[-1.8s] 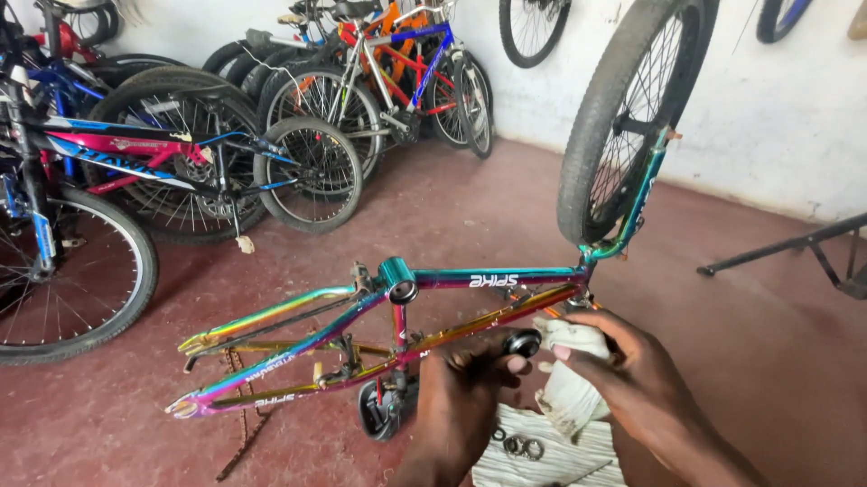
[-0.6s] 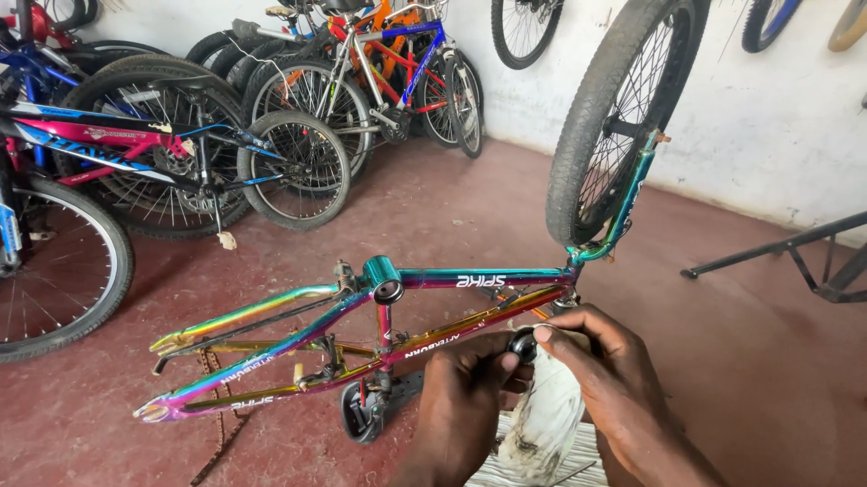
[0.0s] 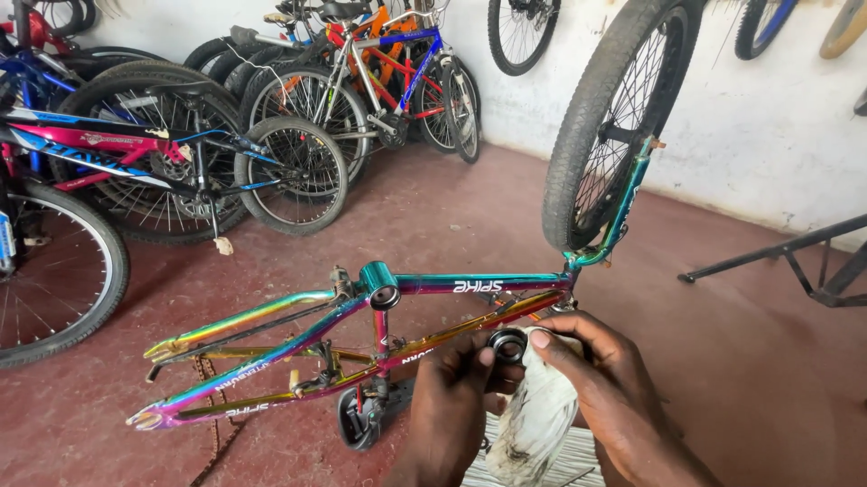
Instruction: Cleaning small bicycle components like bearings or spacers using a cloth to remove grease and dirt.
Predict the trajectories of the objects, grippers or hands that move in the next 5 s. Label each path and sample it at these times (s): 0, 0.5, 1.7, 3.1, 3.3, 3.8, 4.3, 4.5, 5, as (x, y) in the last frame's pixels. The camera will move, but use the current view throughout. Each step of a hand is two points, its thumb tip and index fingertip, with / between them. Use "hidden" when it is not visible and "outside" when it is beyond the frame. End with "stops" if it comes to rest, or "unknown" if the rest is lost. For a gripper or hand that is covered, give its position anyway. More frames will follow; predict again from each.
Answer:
black metal bearing ring: (508, 346) (498, 347) hidden (482, 338) (482, 343) (483, 337) (483, 335) (483, 331) (487, 339)
stained white cloth: (534, 410) (525, 412) (519, 452) (497, 425) (501, 425) (504, 417) (514, 407) (502, 419) (497, 437)
left hand: (491, 352)/(512, 344) (478, 351)/(487, 344) (490, 337)/(488, 380) (464, 325)/(474, 328) (461, 323)/(477, 334) (463, 323)/(470, 330) (465, 333)/(477, 330) (465, 334)/(478, 320) (487, 339)/(476, 330)
right hand: (538, 333)/(531, 336) (525, 344)/(519, 325) (495, 355)/(511, 340) (502, 353)/(491, 343) (498, 353)/(494, 335) (517, 338)/(517, 337) (525, 334)/(529, 336) (502, 349)/(503, 344) (511, 341)/(515, 343)

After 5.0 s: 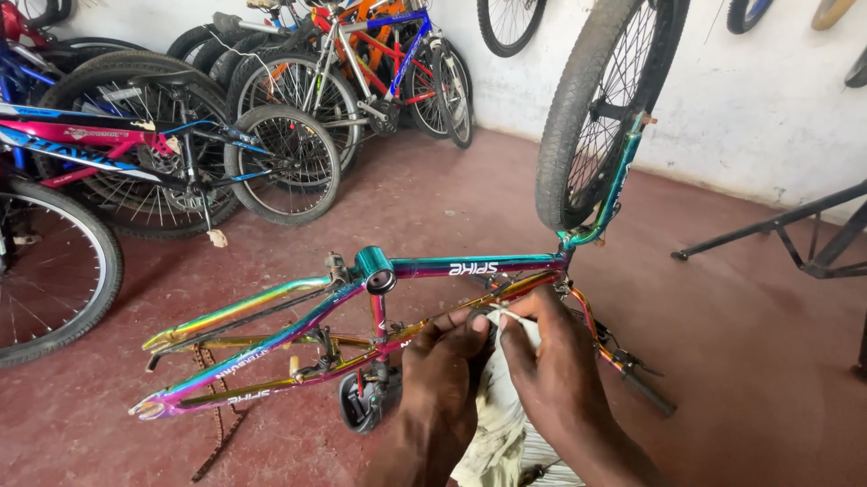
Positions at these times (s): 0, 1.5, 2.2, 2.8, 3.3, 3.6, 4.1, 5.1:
black metal bearing ring: (485, 319) (487, 322) (490, 349) (512, 337) (498, 342) (502, 348) (495, 349) (500, 329)
stained white cloth: (497, 413) (509, 417) (510, 433) (529, 405) (528, 419) (529, 415) (521, 430) (523, 416)
left hand: (485, 319)/(474, 311) (490, 322)/(487, 309) (481, 356)/(498, 321) (517, 345)/(518, 324) (516, 357)/(527, 337) (528, 362)/(532, 348) (508, 373)/(527, 344) (521, 339)/(513, 325)
right hand: (510, 320)/(513, 321) (517, 337)/(509, 333) (502, 347)/(497, 330) (536, 327)/(529, 322) (518, 336)/(517, 326) (533, 343)/(520, 336) (532, 345)/(505, 349) (530, 326)/(519, 320)

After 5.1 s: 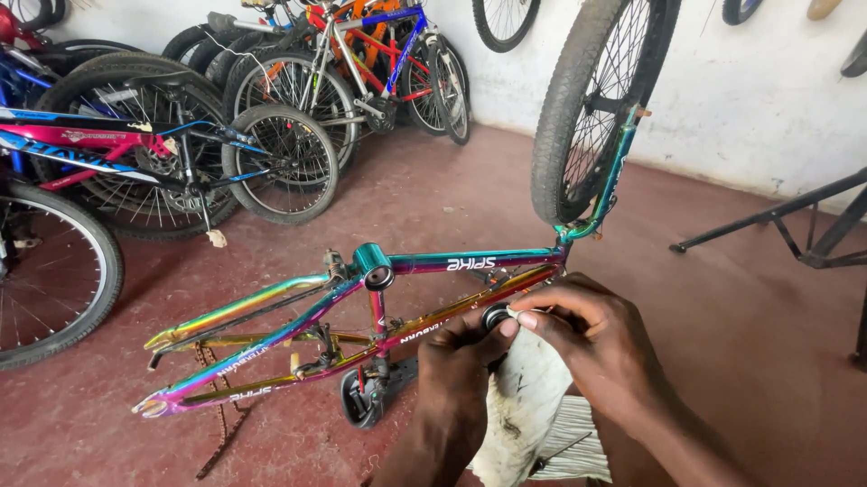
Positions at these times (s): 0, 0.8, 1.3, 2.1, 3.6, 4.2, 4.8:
black metal bearing ring: (497, 319) (501, 332) (497, 328) (488, 338) (483, 314) (512, 312) (511, 307)
stained white cloth: (520, 403) (514, 420) (521, 406) (520, 411) (510, 396) (513, 409) (497, 400)
left hand: (517, 328)/(509, 315) (519, 346)/(520, 328) (516, 336)/(506, 323) (498, 349)/(509, 343) (487, 315)/(483, 317) (502, 317)/(521, 333) (479, 302)/(482, 345)
right hand: (526, 315)/(515, 310) (517, 329)/(516, 323) (511, 321)/(511, 314) (503, 332)/(499, 324) (540, 311)/(534, 298) (515, 320)/(510, 305) (526, 305)/(518, 303)

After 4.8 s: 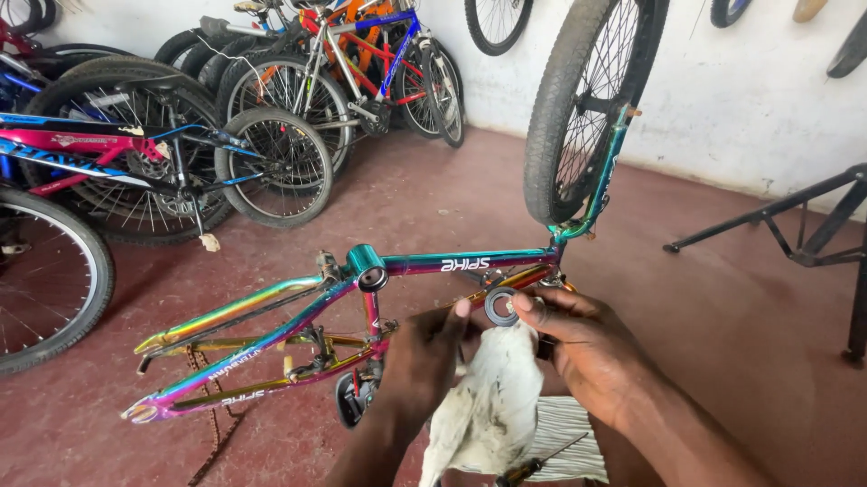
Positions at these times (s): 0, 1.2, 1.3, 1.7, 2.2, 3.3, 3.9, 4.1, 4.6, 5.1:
black metal bearing ring: (503, 306) (486, 320) (486, 320) (462, 311) (463, 320) (462, 306) (467, 317) (463, 337) (481, 314) (471, 314)
stained white cloth: (489, 399) (500, 409) (506, 410) (483, 390) (483, 377) (492, 385) (476, 415) (476, 433) (498, 420) (491, 403)
left hand: (471, 301)/(474, 344) (480, 316)/(488, 314) (477, 311)/(490, 320) (449, 293)/(466, 293) (453, 287)/(466, 314) (438, 283)/(469, 297) (459, 281)/(483, 304) (467, 299)/(479, 307) (469, 281)/(483, 317) (453, 297)/(472, 317)
right hand: (517, 304)/(509, 301) (486, 326)/(497, 339) (485, 328)/(501, 343) (497, 315)/(498, 320) (494, 337)/(478, 311) (536, 289)/(512, 302) (477, 330)/(485, 324) (482, 333)/(463, 297) (499, 301)/(504, 305) (498, 330)/(491, 318)

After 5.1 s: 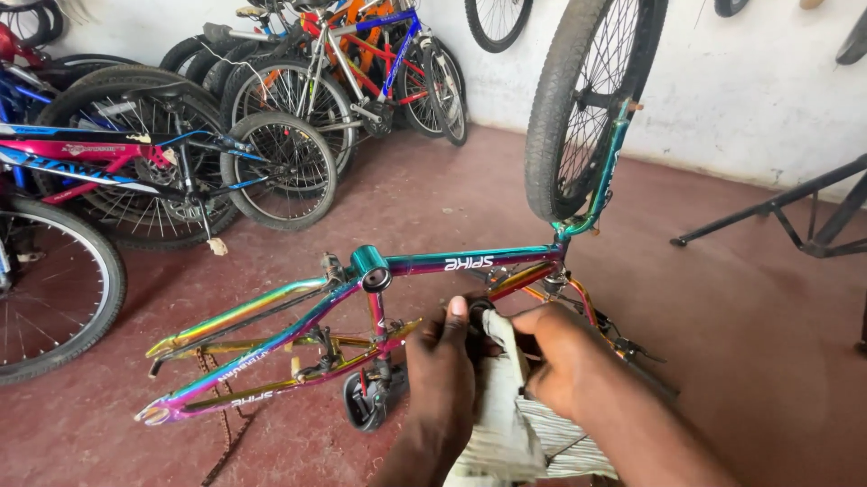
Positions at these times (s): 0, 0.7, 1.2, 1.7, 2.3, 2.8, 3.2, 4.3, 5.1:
black metal bearing ring: (478, 315) (478, 320) (495, 323) (512, 325) (498, 320) (500, 314) (494, 311) (493, 320) hidden
stained white cloth: (500, 403) (498, 387) (485, 423) (492, 409) (536, 385) (503, 379) (506, 391) (506, 389) (497, 401)
left hand: (460, 299)/(479, 318) (469, 300)/(481, 317) (481, 306)/(492, 325) (514, 330)/(509, 322) (501, 323)/(492, 308) (504, 332)/(494, 303) (499, 322)/(497, 303) (493, 339)/(503, 313) (526, 347)/(510, 298)
right hand: (505, 331)/(498, 319) (497, 323)/(486, 307) (482, 332)/(470, 331) (523, 320)/(517, 316) (552, 285)/(539, 286) (522, 317)/(534, 280) (522, 313)/(520, 300) (512, 317)/(512, 304) (516, 299)/(519, 306)

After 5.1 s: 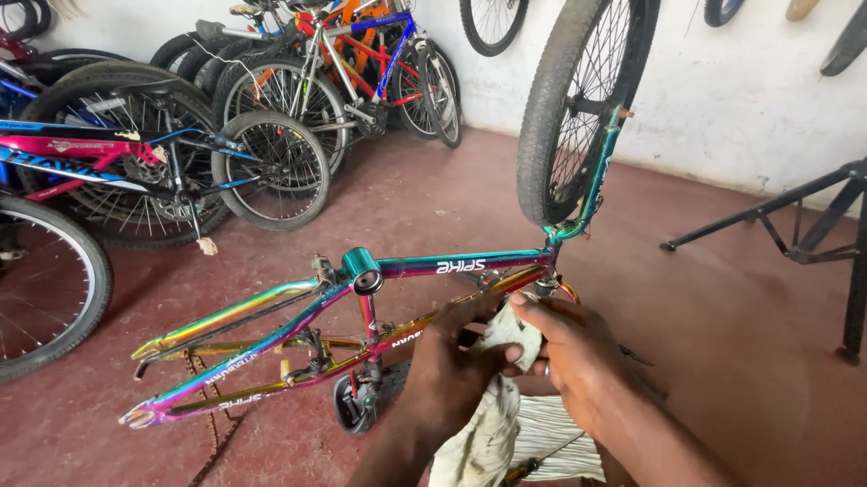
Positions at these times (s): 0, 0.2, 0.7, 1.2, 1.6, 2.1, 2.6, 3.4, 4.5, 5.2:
stained white cloth: (489, 399) (478, 391) (475, 404) (478, 374) (468, 364) (479, 388) (476, 356) (474, 373) (487, 385) (480, 419)
left hand: (518, 346)/(503, 297) (511, 343)/(497, 303) (489, 351)/(496, 323) (484, 320)/(487, 306) (471, 315)/(462, 313) (471, 315)/(465, 309) (463, 306)/(469, 306) (480, 315)/(480, 312) (490, 328)/(470, 318) (445, 304)/(467, 330)
right hand: (509, 298)/(511, 305) (506, 302)/(507, 305) (504, 317)/(489, 325) (480, 317)/(476, 339) (478, 343)/(460, 330) (492, 323)/(485, 313) (488, 344)/(472, 328) (494, 324)/(486, 317) (506, 329)/(484, 329) (471, 322)/(477, 325)

